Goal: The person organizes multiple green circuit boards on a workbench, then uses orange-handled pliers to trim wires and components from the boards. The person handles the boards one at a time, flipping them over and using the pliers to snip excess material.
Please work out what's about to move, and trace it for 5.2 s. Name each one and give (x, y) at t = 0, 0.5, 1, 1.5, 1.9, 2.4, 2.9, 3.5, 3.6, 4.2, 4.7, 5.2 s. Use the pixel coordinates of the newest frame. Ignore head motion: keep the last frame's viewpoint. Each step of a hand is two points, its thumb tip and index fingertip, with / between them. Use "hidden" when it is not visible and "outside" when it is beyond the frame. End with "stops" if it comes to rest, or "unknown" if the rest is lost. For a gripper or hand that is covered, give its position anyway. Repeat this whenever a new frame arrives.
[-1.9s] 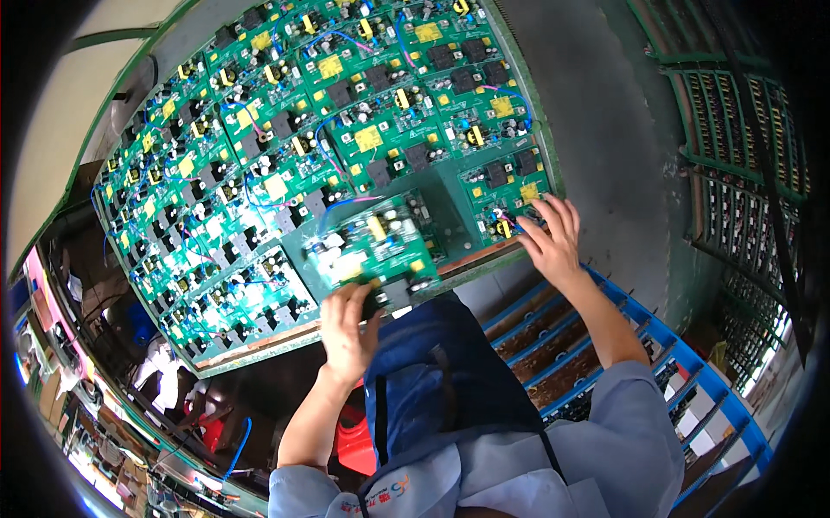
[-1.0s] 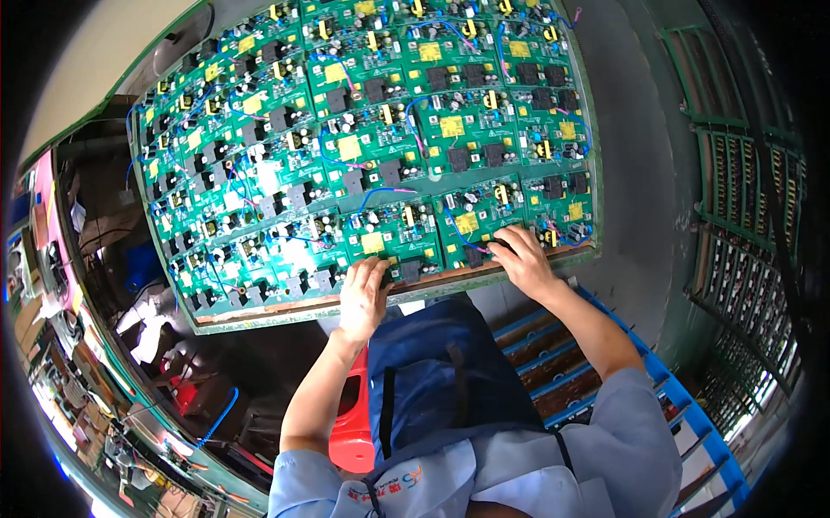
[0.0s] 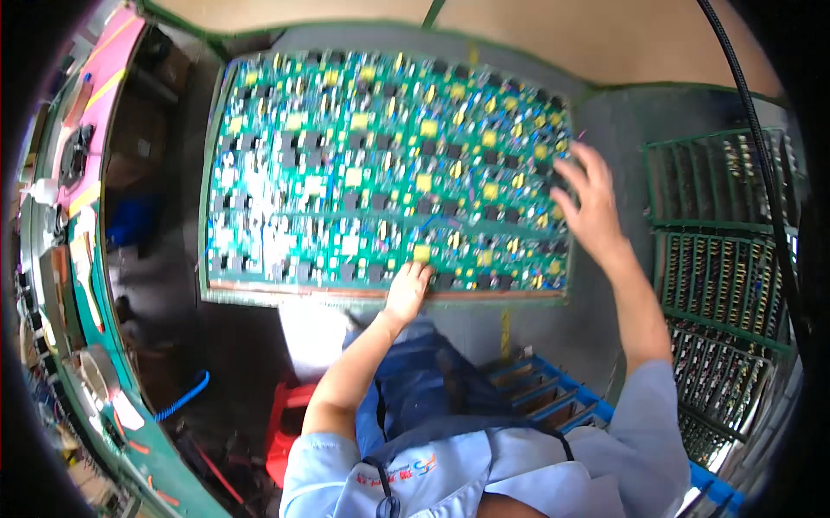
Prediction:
green circuit board: (438, 256) (420, 264) (420, 264) (420, 264) (420, 264) hidden hidden hidden hidden hidden hidden hidden
large green-framed tray: (558, 32) outside outside outside outside outside outside outside outside (433, 8) (356, 187) (355, 177)
left hand: (421, 286)/(430, 269) (390, 334)/(385, 322) (406, 366)/(400, 363) (396, 392)/(394, 384) (394, 390)/(392, 383) (395, 390)/(393, 382) (401, 383)/(400, 376) (369, 392)/(369, 385) (343, 391)/(342, 385) unknown

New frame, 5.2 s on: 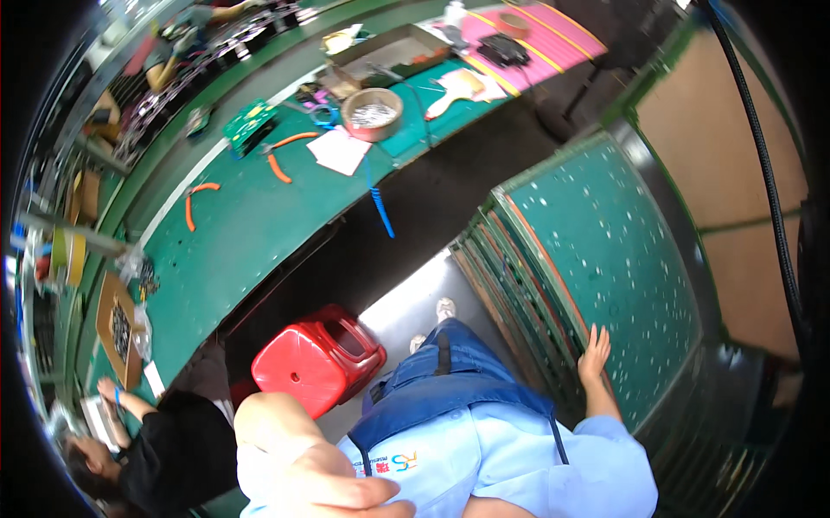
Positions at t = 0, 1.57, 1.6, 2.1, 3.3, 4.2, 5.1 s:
large green-framed tray: (610, 265) (370, 75) stops
green circuit board with wires: (198, 120) (209, 113) (211, 113) (171, 121) (145, 168) (172, 152) (177, 164)
orange-handled cutting pliers: (281, 153) (281, 153) (281, 153) (281, 153) (276, 141) (277, 151) (297, 191)
left hand: outside (216, 126)/(216, 132) (217, 125)/(217, 129) (179, 140)/(181, 136) (178, 209)/(176, 208) (198, 203)/(197, 199) (201, 212)/(202, 210)
right hand: (590, 355)/(596, 326) (296, 194)/(300, 161) (297, 194)/(300, 161) (296, 190)/(297, 145) (293, 138)/(281, 153) (291, 158)/(276, 172) (307, 178)/(295, 211)

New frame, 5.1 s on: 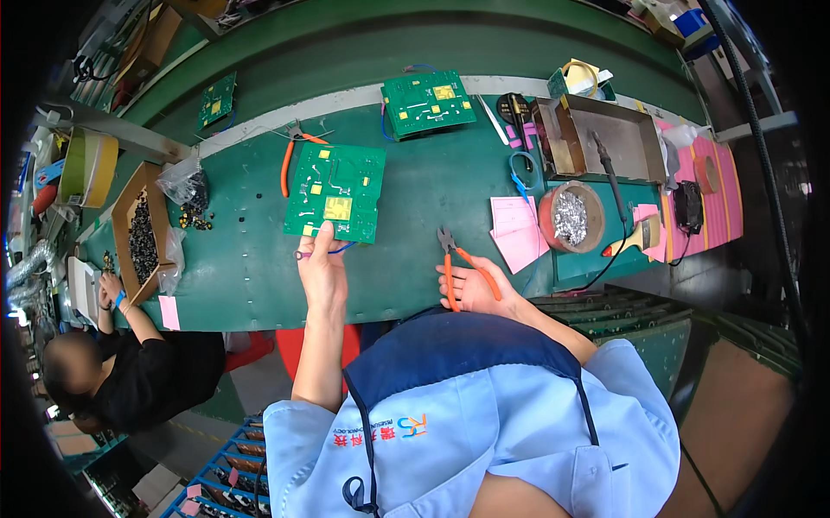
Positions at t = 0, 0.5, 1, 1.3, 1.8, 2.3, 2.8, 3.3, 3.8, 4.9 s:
green circuit board with wires: (336, 192) (356, 201) (351, 196) (348, 194) (346, 195) (356, 197) (392, 220) (408, 240) (384, 221) (387, 227)
orange-handled cutting pliers: (460, 263) (470, 229) (458, 224) (434, 224) (433, 228) (434, 210) (398, 199) (400, 205) (470, 158) (473, 198)
left hand: (327, 222)/(325, 209) (336, 229)/(335, 215) (339, 225)/(338, 212) (341, 226)/(339, 213) (344, 226)/(341, 213) (354, 226)/(352, 214) (374, 238)/(380, 230) (371, 240)/(382, 233) (343, 233)/(353, 223) (345, 239)/(359, 228)
right hand: (479, 252)/(438, 268) (481, 261)/(475, 212) (482, 247)/(475, 197) (463, 247)/(448, 202) (462, 245)/(447, 212) (464, 229)/(450, 186) (439, 202)/(412, 167) (442, 199)/(417, 176) (465, 191)/(472, 156) (461, 232)/(451, 209)

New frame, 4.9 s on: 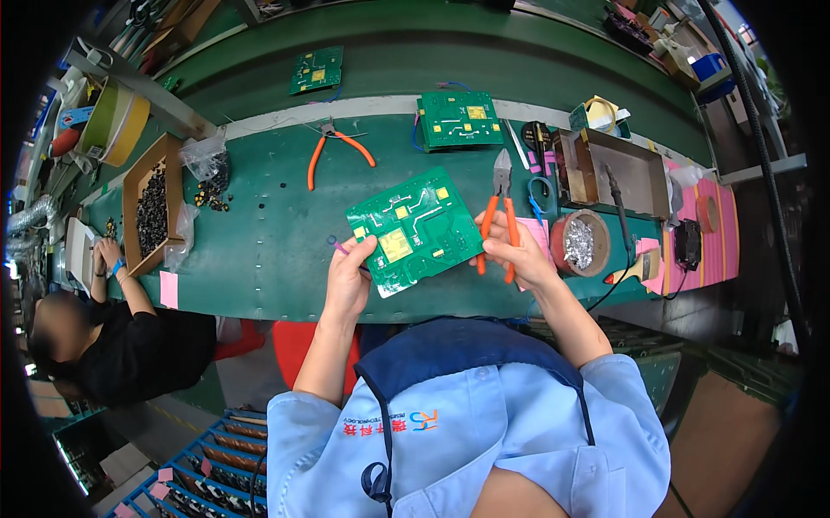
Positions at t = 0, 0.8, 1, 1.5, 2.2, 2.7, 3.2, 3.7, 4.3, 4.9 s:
green circuit board with wires: (415, 231) (414, 240) (411, 243) (411, 247) (414, 243) (413, 244) (413, 242) (433, 263) (434, 241) (430, 237)
orange-handled cutting pliers: (499, 212) (498, 220) (495, 222) (496, 223) (496, 223) (493, 226) (488, 226) (493, 221) (502, 214) (504, 211)
left hand: (372, 236)/(387, 228) (384, 252)/(392, 237) stops
right hand: (484, 243)/(476, 221) (483, 254)/(473, 228) (482, 254)/(471, 230) (484, 257)/(470, 232) (482, 260)/(470, 232) (480, 257)/(470, 232) (479, 251)/(467, 229) (496, 226)/(473, 226) (484, 240)/(474, 215) (480, 240)/(477, 208)

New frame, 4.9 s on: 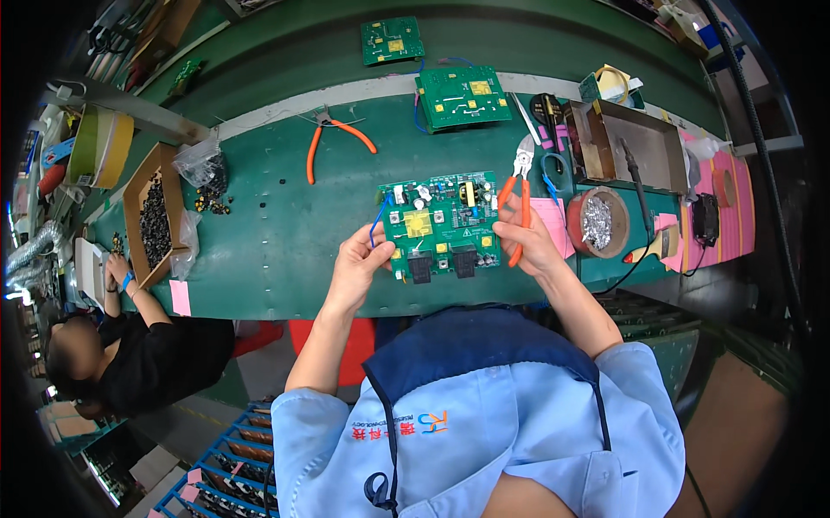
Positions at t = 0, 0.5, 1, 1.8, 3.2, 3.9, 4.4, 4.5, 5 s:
green circuit board with wires: (440, 227) (423, 230) (426, 251) stops
green circuit board with wires: (392, 40) (392, 40) (392, 40) (420, 32) (443, 243) (443, 220) (422, 211) (421, 209) (390, 200)
orange-handled cutting pliers: (517, 194) (512, 199) (491, 215) (491, 219) (524, 205) (522, 203) (504, 200) (502, 200) (457, 238)
left hand: (392, 244)/(397, 225) (385, 241)/(389, 231) (355, 145)/(352, 139) (405, 40)/(403, 41) (391, 184)/(411, 192) (358, 178)/(420, 174) (352, 176)/(403, 175) (351, 177)/(402, 175) (322, 181)/(371, 166)
right hand: (493, 226)/(489, 191) (500, 219)/(514, 192) (494, 227)/(508, 202) (495, 231)/(507, 204) (524, 231)/(499, 208) (506, 230)/(493, 203) (493, 221)/(476, 199) (492, 219)/(474, 198) (482, 250)/(474, 213)

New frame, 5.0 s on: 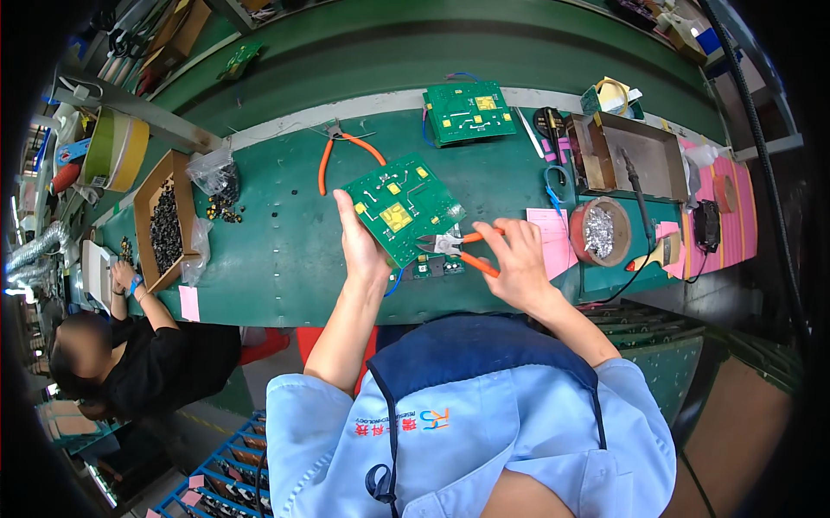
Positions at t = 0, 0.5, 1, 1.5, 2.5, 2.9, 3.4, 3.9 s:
green circuit board with wires: (402, 210) (431, 199) (489, 193) (466, 212) (426, 236) stops
orange-handled cutting pliers: (464, 247) (481, 252) (583, 247) (554, 216) (495, 243) (492, 248) (502, 245) (448, 243)
left hand: (335, 192)/(383, 179) (362, 182)/(408, 171) (415, 159)/(460, 159) (387, 174)/(441, 181) (403, 281)/(416, 270) (374, 245)/(378, 229) (429, 121)/(420, 116) (396, 184)/(394, 168)
right hand: (488, 260)/(481, 224) (505, 268)/(499, 240) (579, 251)/(564, 234) (537, 232)/(530, 210) (481, 261)/(478, 240) (480, 266)/(475, 244) (490, 266)/(488, 243) (474, 245)/(456, 224)

